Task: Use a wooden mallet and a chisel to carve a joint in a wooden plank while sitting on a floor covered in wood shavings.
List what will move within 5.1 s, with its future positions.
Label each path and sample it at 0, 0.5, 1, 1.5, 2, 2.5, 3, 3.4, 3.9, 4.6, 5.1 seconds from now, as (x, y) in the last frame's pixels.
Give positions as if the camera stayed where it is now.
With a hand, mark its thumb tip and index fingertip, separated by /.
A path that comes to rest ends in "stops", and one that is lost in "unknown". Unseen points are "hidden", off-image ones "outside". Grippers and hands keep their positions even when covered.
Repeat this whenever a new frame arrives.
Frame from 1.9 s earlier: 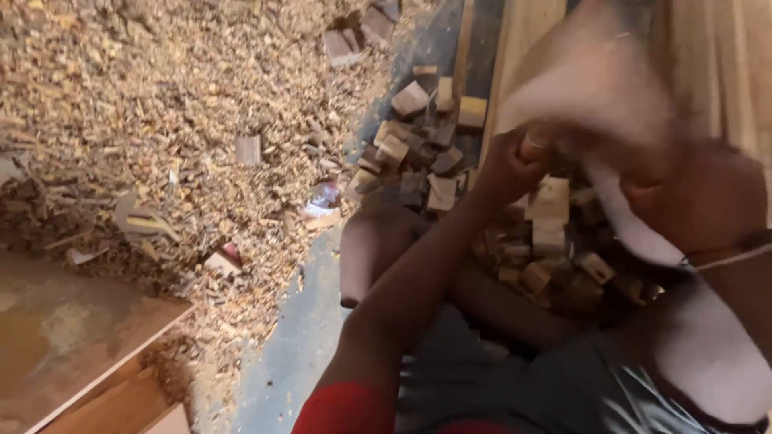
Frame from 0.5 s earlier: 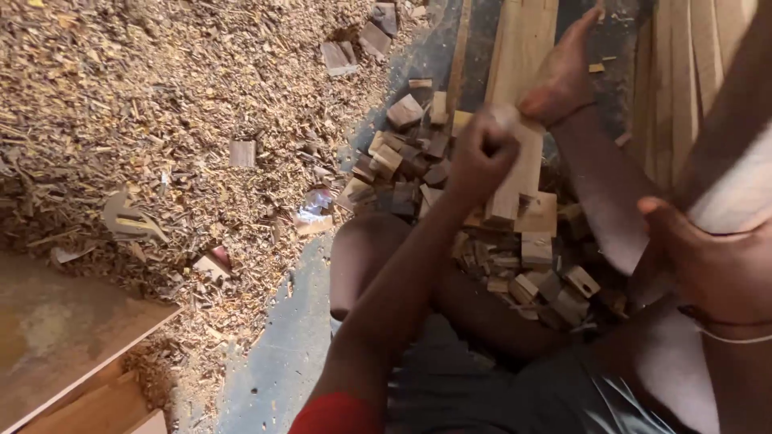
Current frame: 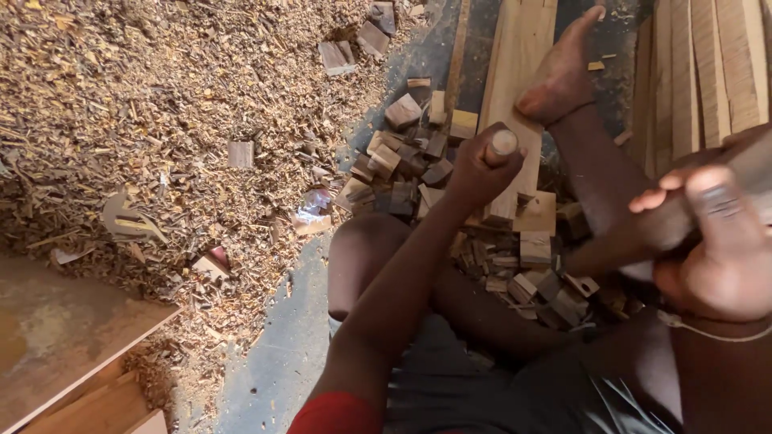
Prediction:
wooden mallet: (700, 199) (694, 133) (563, 152) (553, 156) (701, 164) (558, 167) (607, 127) (576, 157) (598, 239) (548, 301) (547, 308)
wood-handled chisel: (499, 148) (507, 149) (506, 146) (506, 143) (506, 140) (515, 154) (523, 166) (508, 156) (486, 142) (525, 161) (552, 237)
left hand: (525, 149)/(512, 152) (523, 153)/(513, 146) (512, 145)/(510, 154) (533, 161)/(521, 155) (537, 147)/(523, 154) (548, 164)/(532, 151) (548, 169)/(538, 166) (540, 169)/(529, 155) (507, 153)/(494, 124) (562, 165)/(543, 169) (563, 248)/(575, 224)
right hand: (687, 199)/(658, 208) (608, 185)/(624, 163) (598, 210)/(624, 186) (587, 206)/(618, 165) (609, 241)/(644, 226) (592, 210)/(624, 176) (598, 217)/(636, 186) (615, 227)/(650, 189) (582, 271)/(575, 264) (537, 253)/(550, 196) (572, 238)/(542, 229)

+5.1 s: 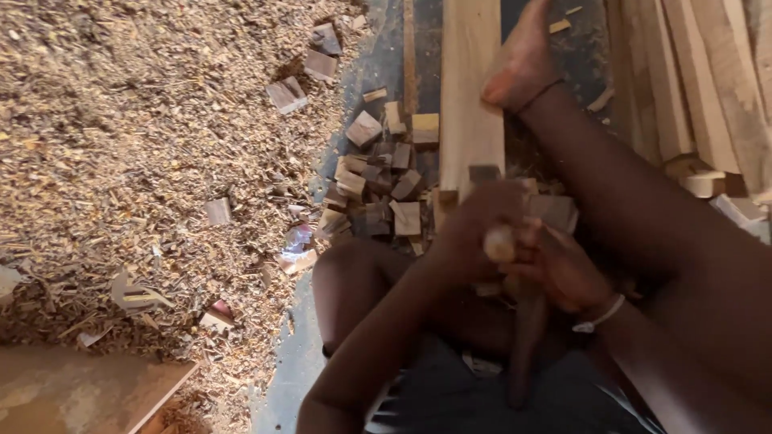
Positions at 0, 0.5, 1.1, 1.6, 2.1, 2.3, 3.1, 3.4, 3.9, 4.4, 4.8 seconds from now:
wood-handled chisel: (498, 241) (494, 214) (458, 219) (541, 166) (551, 167) (552, 164) (474, 180) (537, 161) (545, 165) stops
left hand: (513, 248)/(516, 226) (524, 216)/(507, 211) (502, 210)/(474, 206) (564, 180)/(558, 160) (571, 180)/(569, 157) (568, 176)/(568, 151) (502, 181)/(488, 178) (556, 175)/(547, 166) (564, 174)/(553, 163) (560, 167)/(554, 150) (559, 171)/(551, 158)
right hand: (534, 229)/(508, 223) (533, 212)/(525, 217) (516, 230)/(508, 218) (491, 215)/(504, 215) (504, 219)/(513, 215) (506, 215)/(514, 215) (505, 212)/(538, 167) (487, 228)/(501, 190) (498, 219)/(502, 206) (499, 219)/(502, 202) (497, 218)/(502, 209)

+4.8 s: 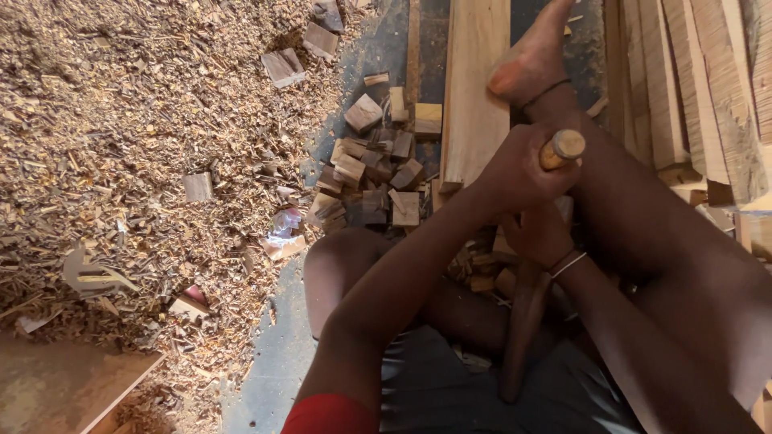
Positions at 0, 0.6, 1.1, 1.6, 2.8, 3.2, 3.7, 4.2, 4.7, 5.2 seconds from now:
wooden mallet: (531, 293) (531, 293) (531, 293) (531, 293) (546, 260) outside (672, 124) (747, 40) outside outside
wood-handled chisel: (556, 154) (553, 143) (547, 99) (536, 79) (552, 135) (528, 144) (525, 145) (526, 138) (527, 139) (519, 137)
left hand: (579, 163)/(569, 151) (575, 152)/(561, 140) (571, 106)/(566, 89) (559, 89)/(554, 78) (572, 148)/(560, 149) (556, 150)/(552, 140) (549, 154)/(547, 148) (556, 148)/(544, 147) (550, 151)/(540, 151) (542, 150)/(528, 153)
right hand: (499, 213)/(504, 205) (498, 215)/(498, 201) (457, 251)/(487, 194) (458, 277)/(483, 231) (532, 261)/(551, 255) (702, 259)/(677, 213) (630, 149)/(673, 132) (662, 130)/(692, 119) (680, 102)/(711, 87) (656, 151)/(683, 123)

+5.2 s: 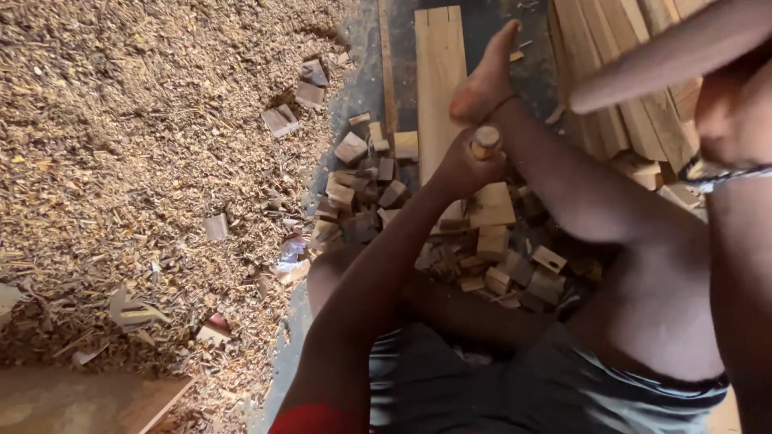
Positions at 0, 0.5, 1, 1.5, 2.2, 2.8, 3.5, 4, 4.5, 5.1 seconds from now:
wooden mallet: (688, 48) (711, 77) (700, 93) (664, 120) (652, 183) (622, 194) (652, 125) (706, 164) (681, 178) (637, 132)
wood-handled chisel: (482, 146) (489, 151) (484, 163) (468, 131) (503, 145) (501, 140) (510, 147) (502, 140) (510, 139) (523, 146)
left hand: (504, 155)/(493, 158) (510, 163)/(505, 162) (505, 170)/(491, 177) (495, 137)/(485, 144) (530, 148)/(520, 148) (527, 146)/(516, 150) (533, 152)/(522, 159) (527, 144)/(517, 150) (532, 143)/(523, 145) (539, 155)/(526, 153)
right hand: (587, 141)/(604, 115) (654, 109)/(668, 95) (607, 131)/(618, 119) (589, 182)/(629, 174) (591, 247)/(601, 240) (578, 249)/(586, 243) (685, 210)/(692, 227) (658, 204)/(682, 240) (656, 262)/(678, 250) (610, 184)/(635, 194)

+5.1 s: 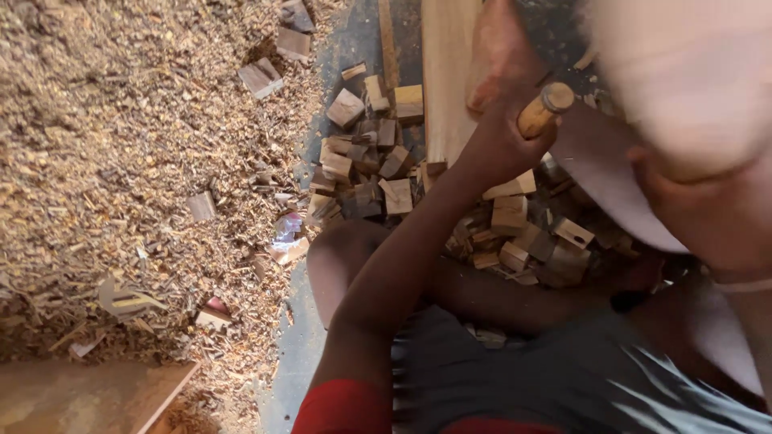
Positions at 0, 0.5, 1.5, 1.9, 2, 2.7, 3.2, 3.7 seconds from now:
wooden mallet: (688, 90) (611, 67) (623, 58) (628, 55) (594, 87) (679, 144) (646, 159) (646, 149)
wood-handled chisel: (540, 113) (518, 123) (507, 136) (502, 123) (493, 129) (506, 125) (523, 132) (527, 99)
left hand: (561, 125)/(545, 122) (548, 125)/(534, 130) (537, 134)/(529, 115) (522, 136)/(521, 122) (517, 140)/(513, 129) (542, 132)/(518, 146) (555, 140)/(540, 145) (549, 112)/(538, 103)
right hand: (647, 156)/(678, 167) (655, 115)/(684, 98) unknown

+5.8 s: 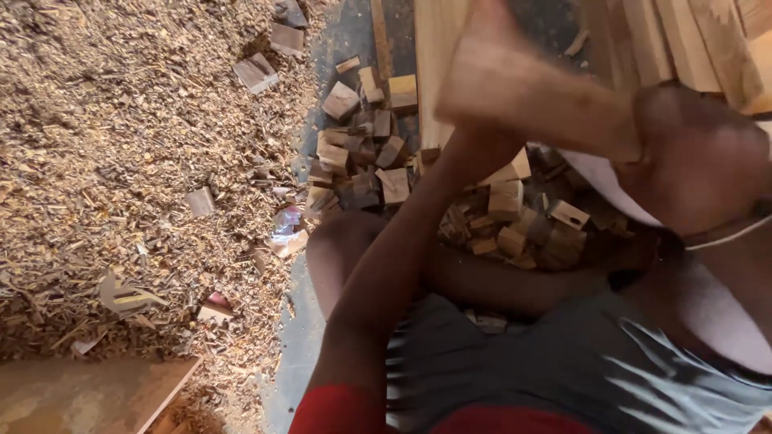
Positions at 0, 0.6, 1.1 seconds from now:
wooden mallet: (555, 102) (624, 77) (734, 105)
wood-handled chisel: hidden (485, 124) (496, 141)
left hand: (530, 115)/(520, 107) (514, 127)/(506, 121) (520, 145)/(515, 139)
right hand: (670, 129)/(699, 108) (615, 139)/(641, 117) (617, 144)/(657, 137)

